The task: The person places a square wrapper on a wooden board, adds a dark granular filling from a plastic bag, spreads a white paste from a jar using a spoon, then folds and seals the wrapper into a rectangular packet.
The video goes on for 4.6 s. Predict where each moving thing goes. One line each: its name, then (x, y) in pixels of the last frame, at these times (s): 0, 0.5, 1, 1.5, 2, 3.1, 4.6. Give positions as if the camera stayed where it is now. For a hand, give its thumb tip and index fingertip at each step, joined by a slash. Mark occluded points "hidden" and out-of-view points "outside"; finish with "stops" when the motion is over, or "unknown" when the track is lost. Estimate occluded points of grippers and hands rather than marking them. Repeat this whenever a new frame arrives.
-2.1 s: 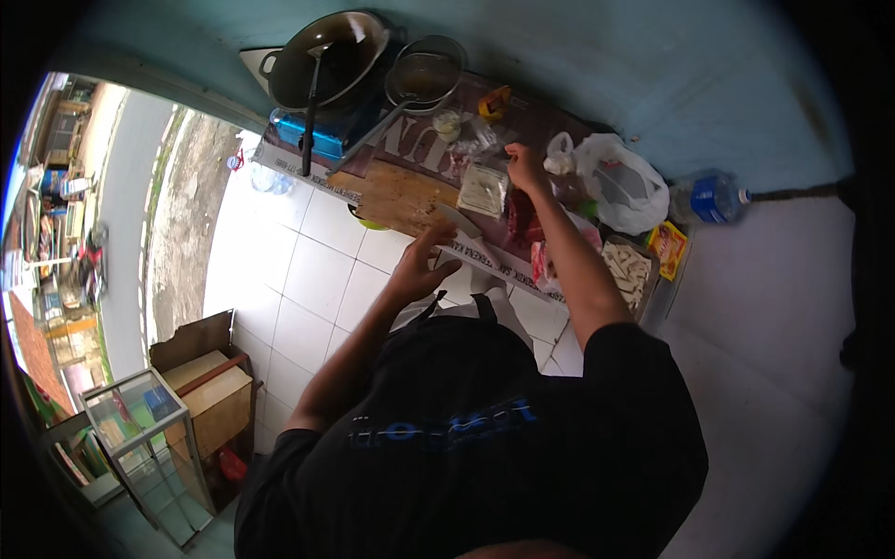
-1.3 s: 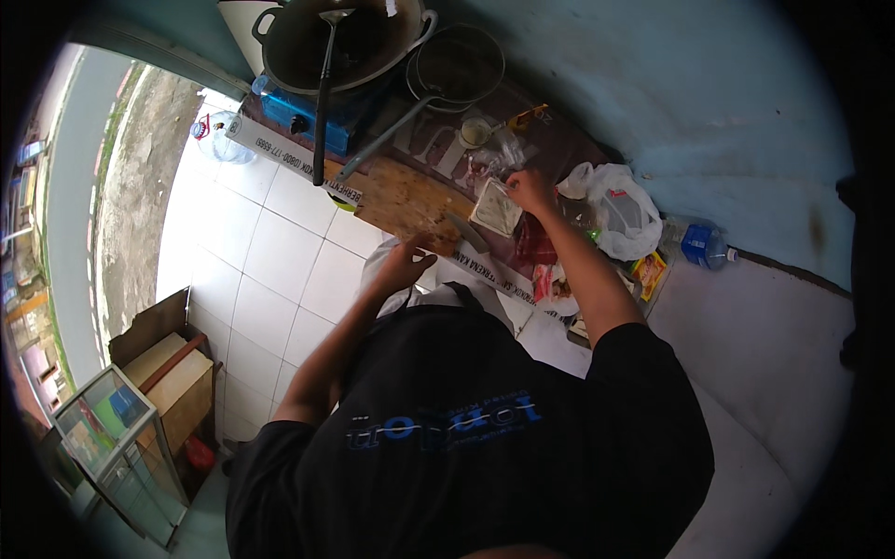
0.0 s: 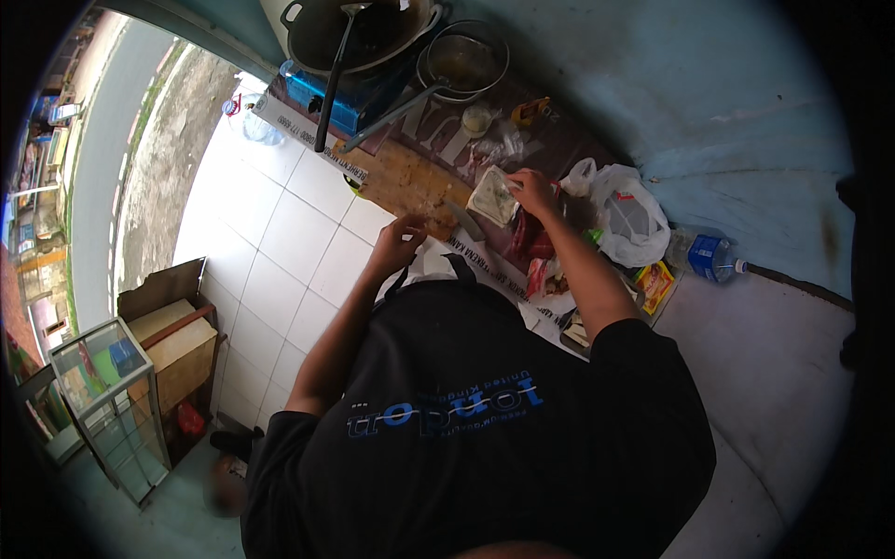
square pastry wrapper: (494, 197) (494, 198) (494, 199) (494, 198) (499, 191) (387, 167) (418, 193)
square pastry wrapper: hidden hidden hidden hidden (500, 191) (388, 166) (390, 166)
left hand: (421, 236)/(424, 220) (426, 234)/(425, 219) (426, 233)/(426, 220) (425, 234)/(424, 220) (429, 240)/(430, 228) (348, 216)/(353, 201) (402, 207)/(400, 208)
right hand: (510, 189)/(508, 176) (508, 185)/(509, 177) (505, 187)/(509, 183) (510, 181)/(511, 180) (519, 171)/(525, 169) (397, 147)/(401, 144) (493, 131)/(520, 126)

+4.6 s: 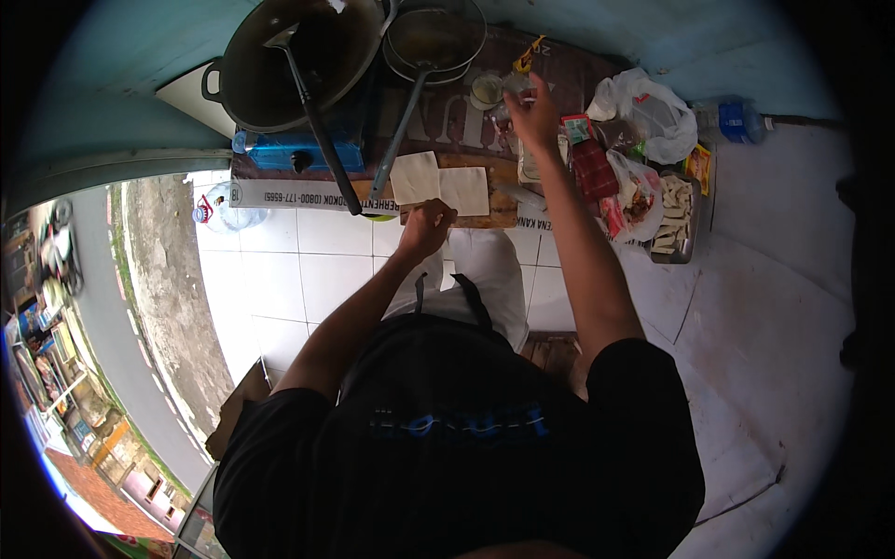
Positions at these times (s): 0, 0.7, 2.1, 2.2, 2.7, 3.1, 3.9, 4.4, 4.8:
clear plastic bag of chocolate sprinkles: hidden (532, 137) (599, 161) (587, 166) (455, 222) (387, 252) (369, 270) (407, 245) (452, 220)
left hand: (452, 214)/(450, 216) (452, 224)/(448, 229) (506, 220)/(509, 187) (510, 225)/(512, 180) (424, 248)/(439, 188) (364, 281)/(384, 199) (365, 293)/(355, 183) (386, 258)/(395, 167) (442, 220)/(455, 179)
right hand: (503, 93)/(524, 75) (527, 141)/(539, 121) (632, 170)/(629, 150) (625, 179)/(621, 157) (548, 255)/(522, 250) (475, 276)/(443, 252) (455, 320)/(456, 315) (474, 285)/(476, 271) (496, 252)/(496, 241)

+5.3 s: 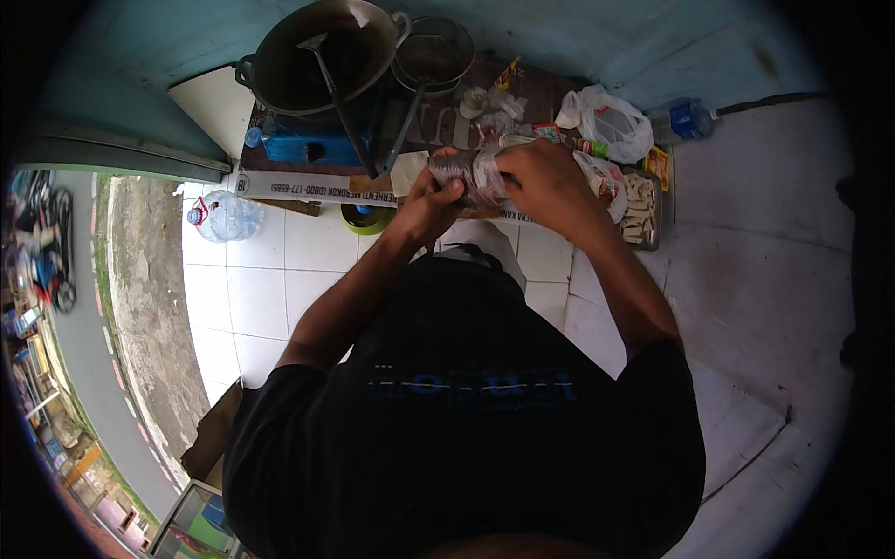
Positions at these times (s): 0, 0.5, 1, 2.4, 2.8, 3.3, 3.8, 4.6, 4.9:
clear plastic bag of chocolate sprinkles: (467, 175) (442, 204) (436, 209) (409, 222) stops
left hand: (458, 182)/(455, 150) (436, 219)/(437, 189) (430, 216)/(429, 201) (391, 232)/(389, 219) (376, 238)/(388, 215) stops
right hand: (504, 180)/(501, 175) (467, 207)/(465, 207) (457, 214)/(454, 210) (461, 198)/(455, 189) (455, 201)/(449, 195) (456, 201)/(451, 197) (464, 200)/(457, 192) (463, 198)/(452, 190) (473, 202)/(461, 192)

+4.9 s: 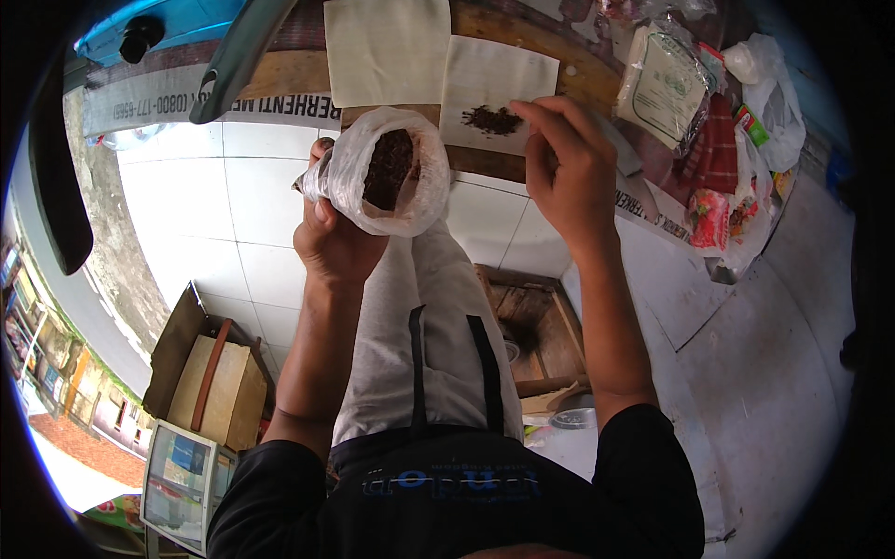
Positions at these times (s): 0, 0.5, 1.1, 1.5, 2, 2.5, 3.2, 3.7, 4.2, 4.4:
clear plastic bag of chocolate sprinkles: (380, 172) (385, 169) (380, 174) (389, 174) (382, 180) (386, 184) (391, 185) (395, 177) (399, 169) (425, 152)
right hand: (536, 138)/(516, 111) (545, 145)/(530, 119) (517, 143)/(499, 109) (500, 149)/(480, 115) (478, 138)/(473, 114) (470, 141)/(482, 108) (473, 129)/(490, 97) (500, 137)/(514, 110) (511, 136)/(520, 112) (530, 143)/(543, 129)

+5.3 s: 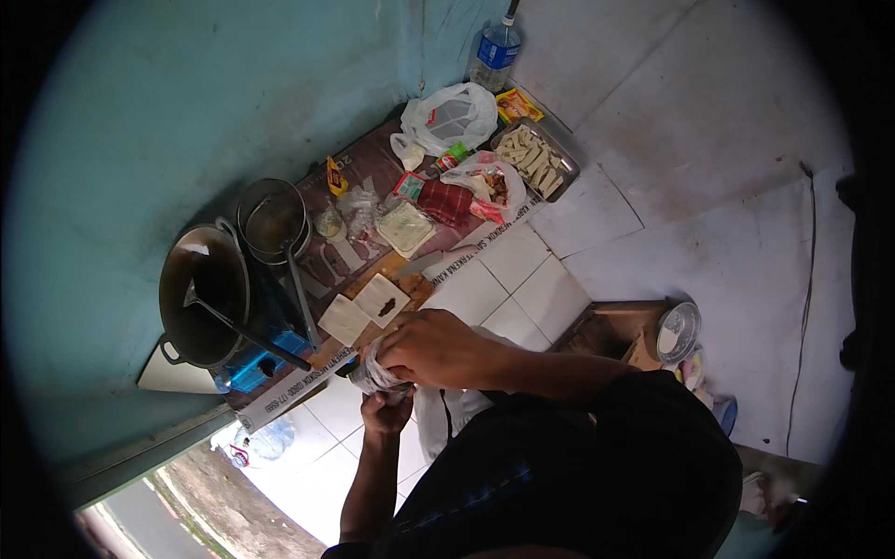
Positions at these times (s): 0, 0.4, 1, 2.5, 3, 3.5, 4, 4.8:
clear plastic bag of chocolate sprinkles: (375, 370) (371, 366) (369, 350) (407, 348) (409, 352) stops
left hand: (374, 397)/(382, 356) (366, 396)/(375, 357) (364, 372)/(375, 337) (399, 367)/(395, 344) (400, 374)/(393, 349) stops
right hand: (397, 372)/(397, 365) (392, 368)/(396, 365) (386, 338)/(391, 334) (396, 298)/(388, 294) (400, 303)/(391, 297) (399, 297)/(391, 294) (397, 300)/(389, 293) (407, 304)/(391, 293)

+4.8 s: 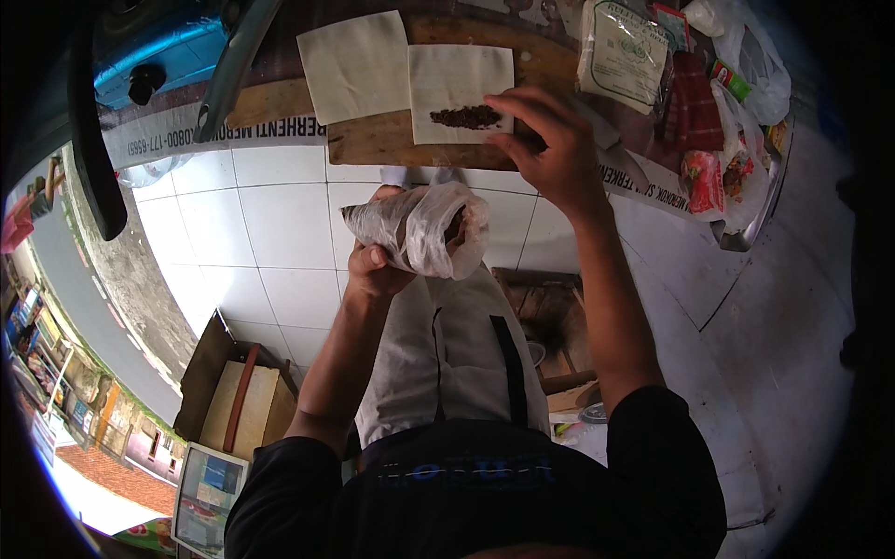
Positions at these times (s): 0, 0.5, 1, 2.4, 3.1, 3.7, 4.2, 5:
clear plastic bag of chocolate sprinkles: (424, 231) (427, 232) (428, 231) (415, 231) (410, 188) (417, 193) (417, 188) (370, 190)
left hand: (371, 260)/(399, 185) (374, 262)/(400, 188) (375, 262)/(404, 187) (362, 262)/(388, 186) (372, 224)/(380, 154) (397, 229)/(391, 166) (394, 221)/(393, 161) (337, 231)/(330, 176)
right hand: (492, 140)/(492, 100) (495, 125)/(493, 95) (517, 110)/(495, 92) (476, 123)/(443, 85) (487, 174)/(468, 158) (476, 205)/(470, 194) (470, 188)/(457, 173) (451, 123)/(440, 109)

